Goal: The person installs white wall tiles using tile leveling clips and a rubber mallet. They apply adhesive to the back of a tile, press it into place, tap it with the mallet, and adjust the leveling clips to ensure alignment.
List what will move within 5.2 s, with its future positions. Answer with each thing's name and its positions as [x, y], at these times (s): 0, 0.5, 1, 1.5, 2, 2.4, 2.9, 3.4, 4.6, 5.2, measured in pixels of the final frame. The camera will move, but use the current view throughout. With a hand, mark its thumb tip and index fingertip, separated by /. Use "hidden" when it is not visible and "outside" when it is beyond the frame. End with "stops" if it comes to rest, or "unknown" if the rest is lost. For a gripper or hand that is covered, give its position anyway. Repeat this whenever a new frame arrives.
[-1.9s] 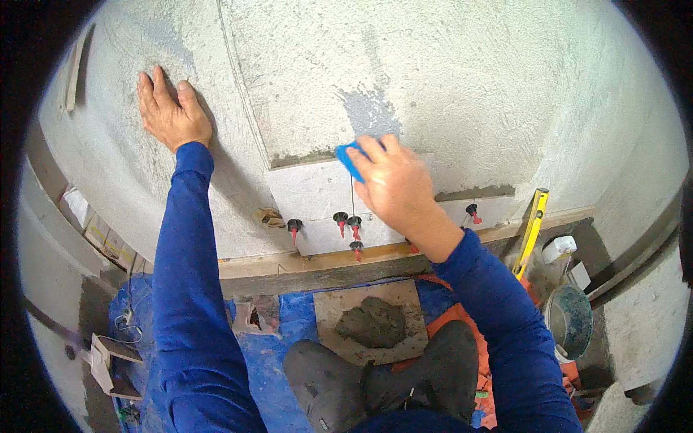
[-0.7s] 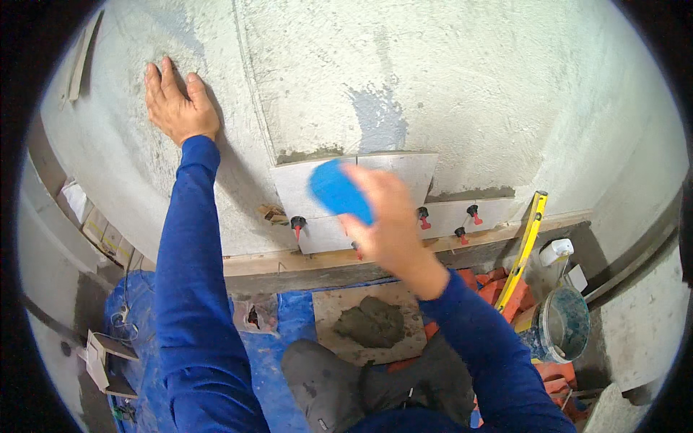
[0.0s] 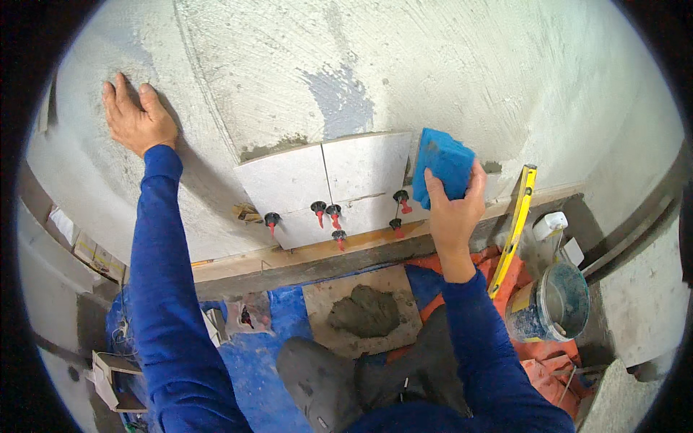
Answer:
blue sponge: [442, 168] [359, 196] [370, 228] [391, 208] [388, 229] [377, 214] [372, 229] [364, 218] [396, 201] [369, 189]
right hand: [424, 174]/[452, 153] [368, 212]/[365, 178] [372, 221]/[392, 195] [389, 212]/[414, 190] [383, 235]/[411, 216] [372, 216]/[399, 207] [371, 238]/[390, 212] [368, 229]/[360, 206] [374, 205]/[408, 213] [359, 213]/[383, 203]

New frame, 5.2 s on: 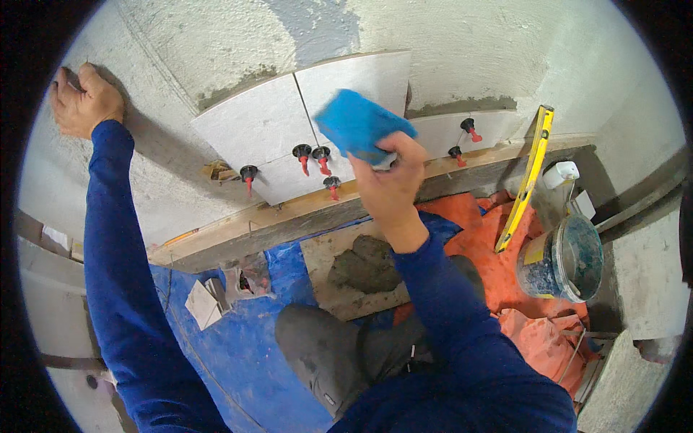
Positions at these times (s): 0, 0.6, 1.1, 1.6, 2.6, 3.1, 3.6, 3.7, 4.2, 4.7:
blue sponge: [363, 127] [366, 166] [283, 190] [368, 151] [395, 195] [604, 256] [561, 257] [561, 257] hidden hidden
green rubber mallet: [492, 333] [492, 333] [492, 333] [492, 333] [492, 333] [492, 333] [493, 331] [494, 331] [458, 319] [438, 169]
right hand: [351, 154]/[380, 139] [337, 182]/[394, 155] [281, 212]/[286, 186] [360, 165]/[395, 154] [398, 208]/[439, 191] [601, 250]/[621, 264] [483, 334]/[486, 320] [474, 339]/[476, 329] [494, 325]/[497, 317] [469, 186]/[476, 172]

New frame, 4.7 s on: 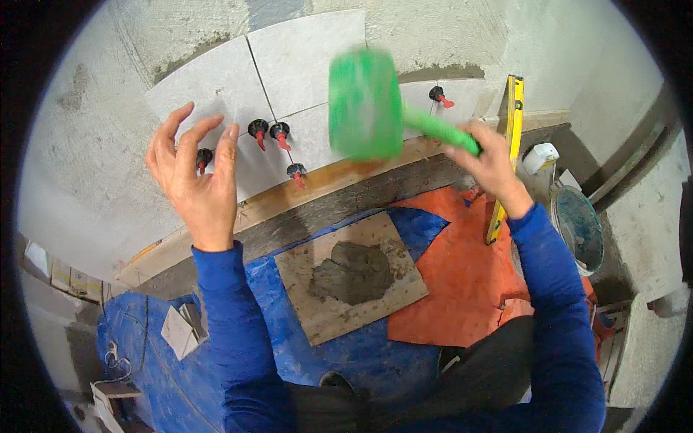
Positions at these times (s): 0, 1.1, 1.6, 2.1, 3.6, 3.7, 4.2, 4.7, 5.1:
green rubber mallet: [409, 119] [370, 123] [365, 132] [403, 96] [398, 95] [412, 89] [371, 100] [350, 136] [339, 127]
left hand: [233, 132]/[215, 118] [286, 86]/[297, 45] [287, 95]/[303, 50] [289, 74]/[297, 41] [298, 85]/[302, 43] [333, 102]/[314, 62] [342, 136]/[303, 106] [279, 82]/[248, 33] [281, 82]/[243, 32]
right hand: [448, 153]/[454, 138] [414, 156]/[415, 132] [408, 164]/[412, 140] [433, 141]/[433, 120] [432, 142]/[433, 124] [437, 139]/[438, 122] [414, 149]/[415, 127] [408, 168]/[408, 140] [394, 164]/[396, 140]

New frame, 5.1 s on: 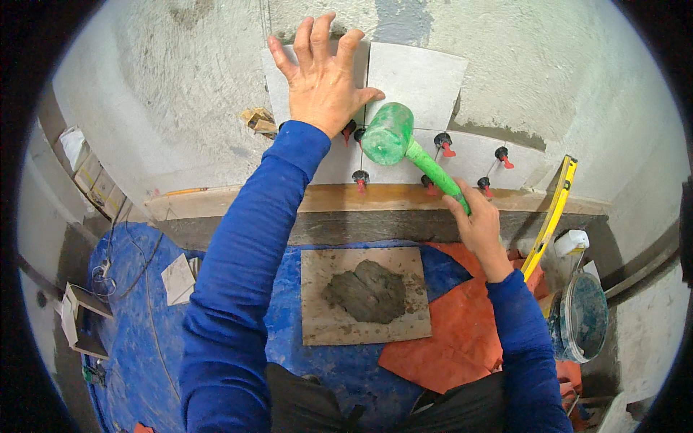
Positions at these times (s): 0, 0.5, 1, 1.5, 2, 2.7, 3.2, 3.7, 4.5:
green rubber mallet: [415, 153] [434, 140] [542, 209] [471, 351] [354, 351] [336, 362] [331, 374] stops
black and red tile leveling clip: hidden hidden hidden hidden hidden [237, 270] [233, 270] [326, 222] [460, 151]
left hand: [379, 95]/[366, 38] [373, 94]/[351, 43] [360, 87]/[344, 45] unknown
right hand: [448, 202]/[456, 182] [455, 192]/[462, 175] [515, 251]/[523, 233] [471, 383]/[475, 381] [386, 357]/[383, 345] [352, 394]/[360, 382] [349, 349]/[346, 338] [344, 237]/[342, 211] [474, 167]/[470, 161]

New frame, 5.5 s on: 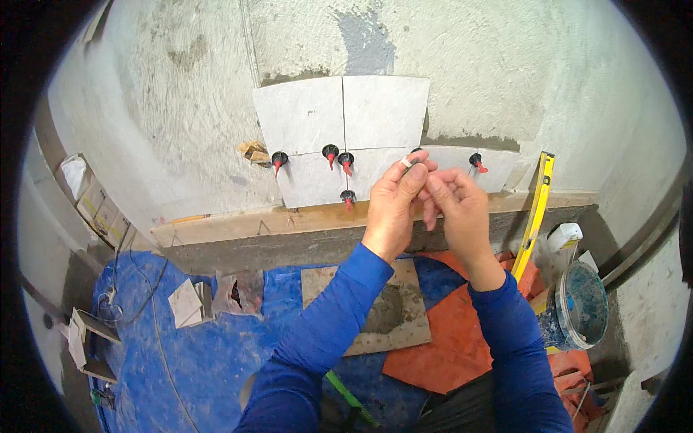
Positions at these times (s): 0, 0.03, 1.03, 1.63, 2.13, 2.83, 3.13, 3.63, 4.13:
black and red tile leveling clip: [420, 173] [423, 169] [409, 169] [383, 167] [370, 159] [376, 155] [374, 150] stops
left hand: [413, 165]/[422, 160] [412, 166]/[422, 160] [406, 170]/[415, 177] [375, 163]/[389, 176] [361, 183]/[378, 176] [364, 174]/[374, 160] [367, 172]/[376, 157] [373, 165]/[391, 155] [367, 156]/[384, 144]
right hand: [430, 181]/[429, 179] [434, 179]/[430, 178] [414, 180]/[412, 179] [383, 179]/[390, 172] [376, 165]/[378, 162] [383, 160]/[385, 160] [380, 156]/[381, 154] [371, 168]/[380, 152] [371, 159]/[379, 146]

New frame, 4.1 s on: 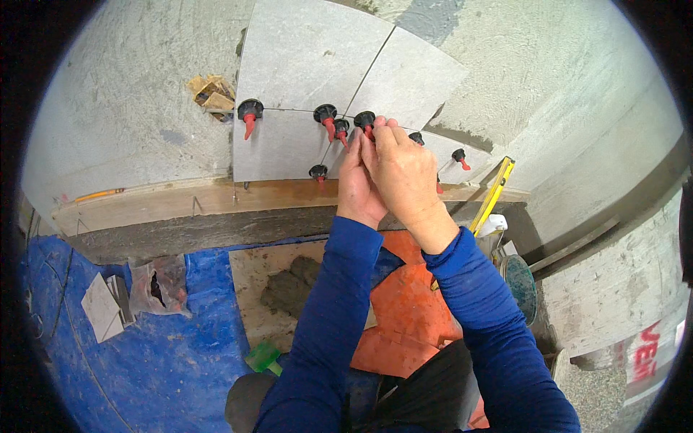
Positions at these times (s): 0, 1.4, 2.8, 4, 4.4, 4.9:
left hand: [353, 131]/[378, 121] [355, 124]/[374, 120] [359, 136]/[379, 130] [370, 131]/[391, 125] stops
right hand: [367, 137]/[379, 124] [367, 133]/[377, 141] [365, 133]/[378, 141] [362, 132]/[371, 133] [362, 135]/[368, 133] [364, 130]/[378, 139]

